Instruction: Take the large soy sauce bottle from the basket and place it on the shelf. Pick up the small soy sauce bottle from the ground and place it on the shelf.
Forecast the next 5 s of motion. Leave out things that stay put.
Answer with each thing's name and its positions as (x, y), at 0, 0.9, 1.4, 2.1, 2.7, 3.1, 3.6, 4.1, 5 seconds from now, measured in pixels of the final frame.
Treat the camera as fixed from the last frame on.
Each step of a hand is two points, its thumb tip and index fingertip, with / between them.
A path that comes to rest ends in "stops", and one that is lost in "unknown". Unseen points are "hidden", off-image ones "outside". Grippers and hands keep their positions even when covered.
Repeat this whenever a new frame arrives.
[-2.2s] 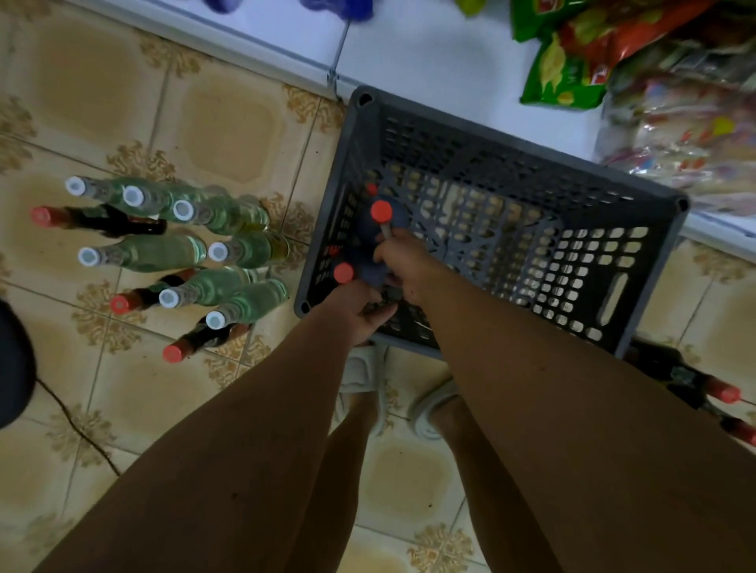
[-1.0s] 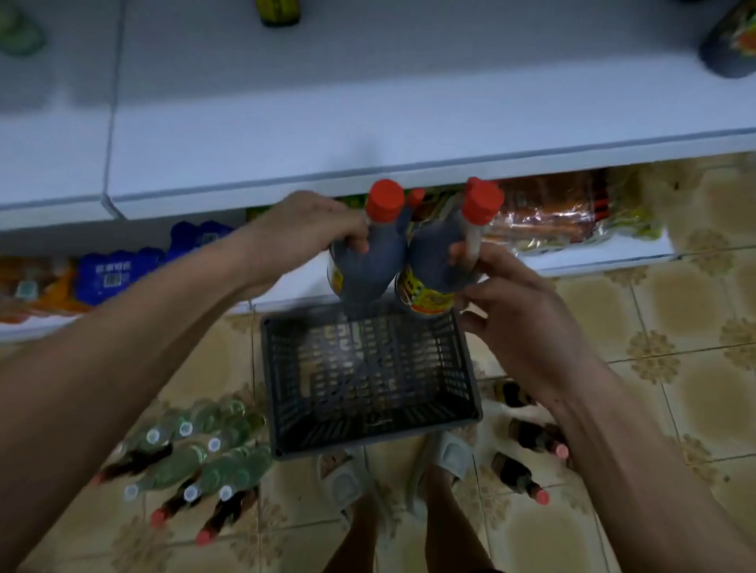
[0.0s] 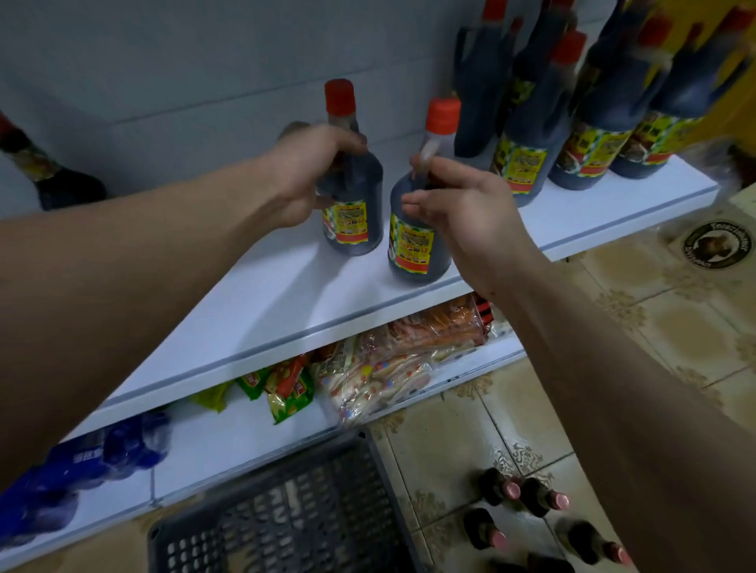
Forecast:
large soy sauce jug with red cap: (351, 189) (375, 147) (389, 139) (404, 130) stops
large soy sauce jug with red cap: (422, 213) (430, 187) (441, 163) (448, 157) hidden hidden hidden hidden (438, 188)
small soy sauce bottle with red cap: (483, 529) (483, 529) (483, 529) (483, 529) (483, 529) (483, 529) (491, 532) (489, 557) (377, 460)
small soy sauce bottle with red cap: outside outside outside outside outside outside outside outside (493, 533)
left hand: (362, 151)/(363, 144) (398, 148)/(361, 131) unknown
right hand: (417, 208)/(414, 165) (400, 224)/(453, 184) (415, 201)/(463, 172) (424, 199)/(481, 179) outside outside outside outside (502, 499)/(519, 515)

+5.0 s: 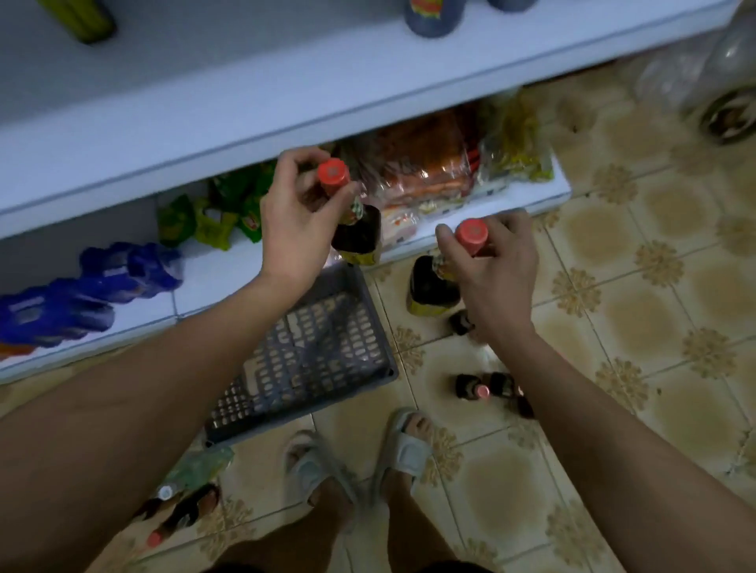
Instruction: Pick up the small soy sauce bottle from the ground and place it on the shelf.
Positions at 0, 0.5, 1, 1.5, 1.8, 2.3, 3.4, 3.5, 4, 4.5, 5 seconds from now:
small soy sauce bottle with red cap: (352, 222) (155, 91) (18, 52) (41, 60) (66, 67) (41, 37) (43, 23) (46, 25) (40, 22) (53, 45) (53, 45)
small soy sauce bottle with red cap: (439, 278) (241, 91) (122, 42) (118, 34) (136, 36) outside outside outside outside stops
left hand: (354, 189)/(325, 166) outside outside outside (79, 56)/(57, 43) (56, 28)/(20, 2) (54, 9)/(29, 8) (56, 9)/(29, 4) (65, 0)/outside (166, 166)/(149, 169) (407, 333)/(406, 313)
right hand: (443, 225)/(457, 246) outside outside outside (136, 75)/(150, 39) (120, 17)/outside outside outside (172, 76)/(181, 37) (226, 206)/(223, 173) (427, 361)/(439, 349)

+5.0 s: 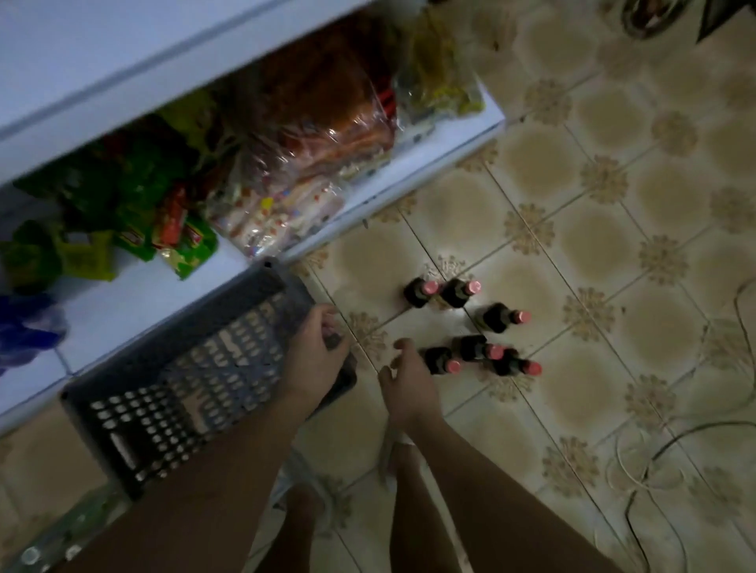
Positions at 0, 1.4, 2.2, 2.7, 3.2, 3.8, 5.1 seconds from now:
small soy sauce bottle with red cap: (419, 291) (405, 294) (231, 221) outside outside outside outside
small soy sauce bottle with red cap: (441, 362) (443, 348) (324, 230) outside outside outside outside
left hand: (348, 339)/(340, 315) (409, 288)/(406, 278) (213, 176)/(221, 168) outside outside outside outside
right hand: (379, 366)/(392, 346) (444, 352)/(445, 349) (297, 181)/(335, 197) outside outside outside outside

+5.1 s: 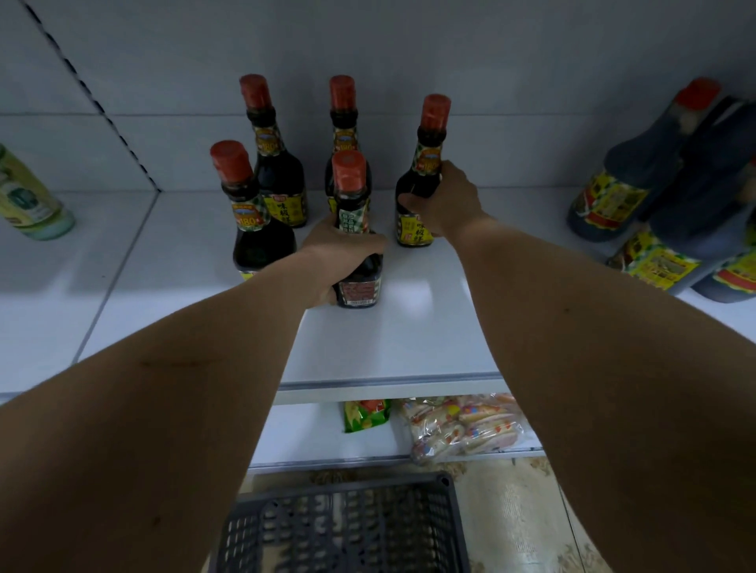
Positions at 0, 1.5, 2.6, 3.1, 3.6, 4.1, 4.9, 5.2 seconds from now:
small soy sauce bottle with red cap: (421, 187) hidden hidden hidden hidden (462, 138) stops
small soy sauce bottle with red cap: outside outside outside outside outside (609, 457) (469, 266) (465, 258)
small soy sauce bottle with red cap: outside outside outside outside outside (708, 515) (548, 281) (545, 274)
left hand: (385, 244)/(372, 236) (461, 468)/(474, 438) outside outside outside/(668, 557) (684, 403)/(626, 385) (505, 189)/(477, 197) (509, 192)/(468, 186)
right hand: (401, 195)/(426, 175) (483, 488)/(475, 462) outside outside outside outside (576, 202)/(603, 229) (555, 209)/(575, 221)

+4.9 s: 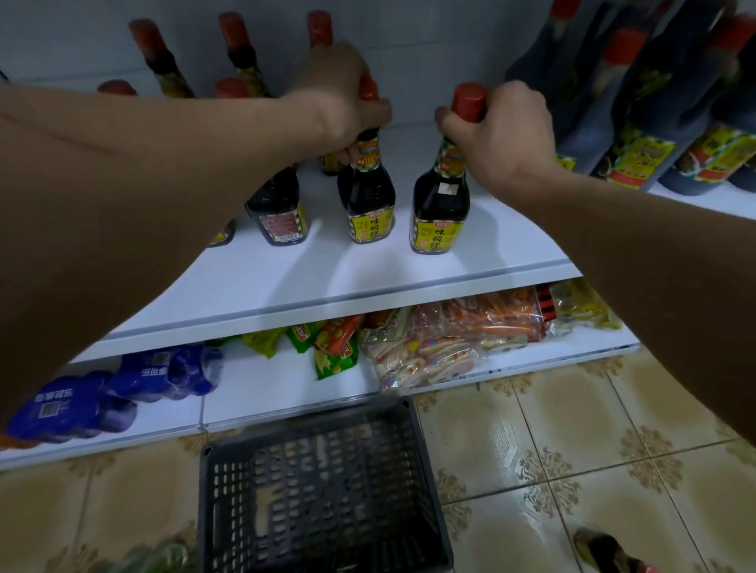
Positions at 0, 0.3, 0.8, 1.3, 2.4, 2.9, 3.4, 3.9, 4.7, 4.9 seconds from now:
small soy sauce bottle with red cap: (366, 183) (367, 176) (354, 159) (349, 154) (349, 154) (347, 160) (344, 170) stops
small soy sauce bottle with red cap: (443, 191) (444, 178) (416, 143) (390, 102) (388, 99) (389, 114) stops
left hand: (385, 104)/(361, 116) (392, 109)/(361, 110) (375, 164)/(358, 145) (371, 151)/(345, 130) (368, 156)/(340, 140) (386, 160)/(344, 141) (471, 350)/(449, 336) outside/(596, 562) outside/(578, 556) outside/(587, 550)
right hand: (440, 106)/(472, 132) (427, 117)/(452, 129) (398, 132)/(418, 116) (379, 89)/(398, 83) (374, 130)/(394, 112) (398, 262)/(390, 236) (438, 477)/(432, 439) outside outside (607, 572)/outside

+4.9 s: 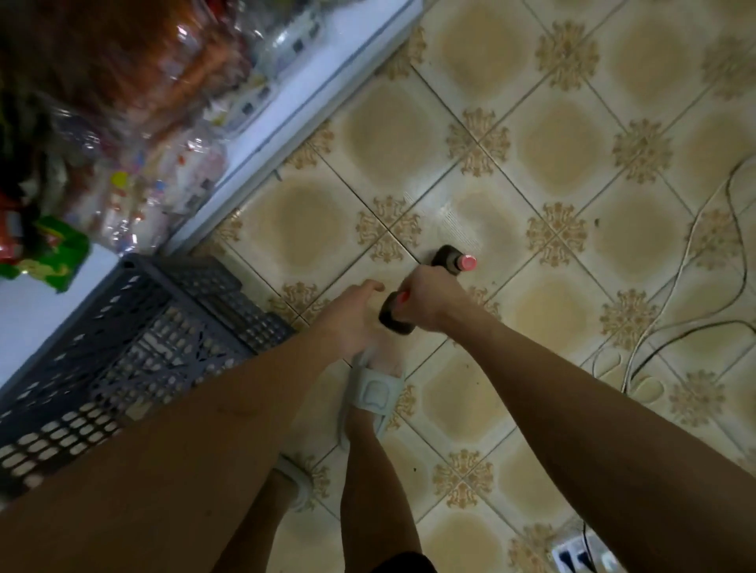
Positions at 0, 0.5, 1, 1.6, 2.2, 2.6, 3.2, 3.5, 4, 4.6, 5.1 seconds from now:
small soy sauce bottle with red cap: (398, 310) (24, 255) hidden hidden hidden hidden hidden hidden hidden hidden hidden
small soy sauce bottle with red cap: (452, 261) (452, 261) (452, 261) (452, 261) (452, 261) (452, 261) (451, 263) (444, 262) (298, 266) outside outside
left hand: (385, 333)/(382, 290) (57, 233)/(74, 201) unknown
right hand: (393, 303)/(402, 304) outside unknown

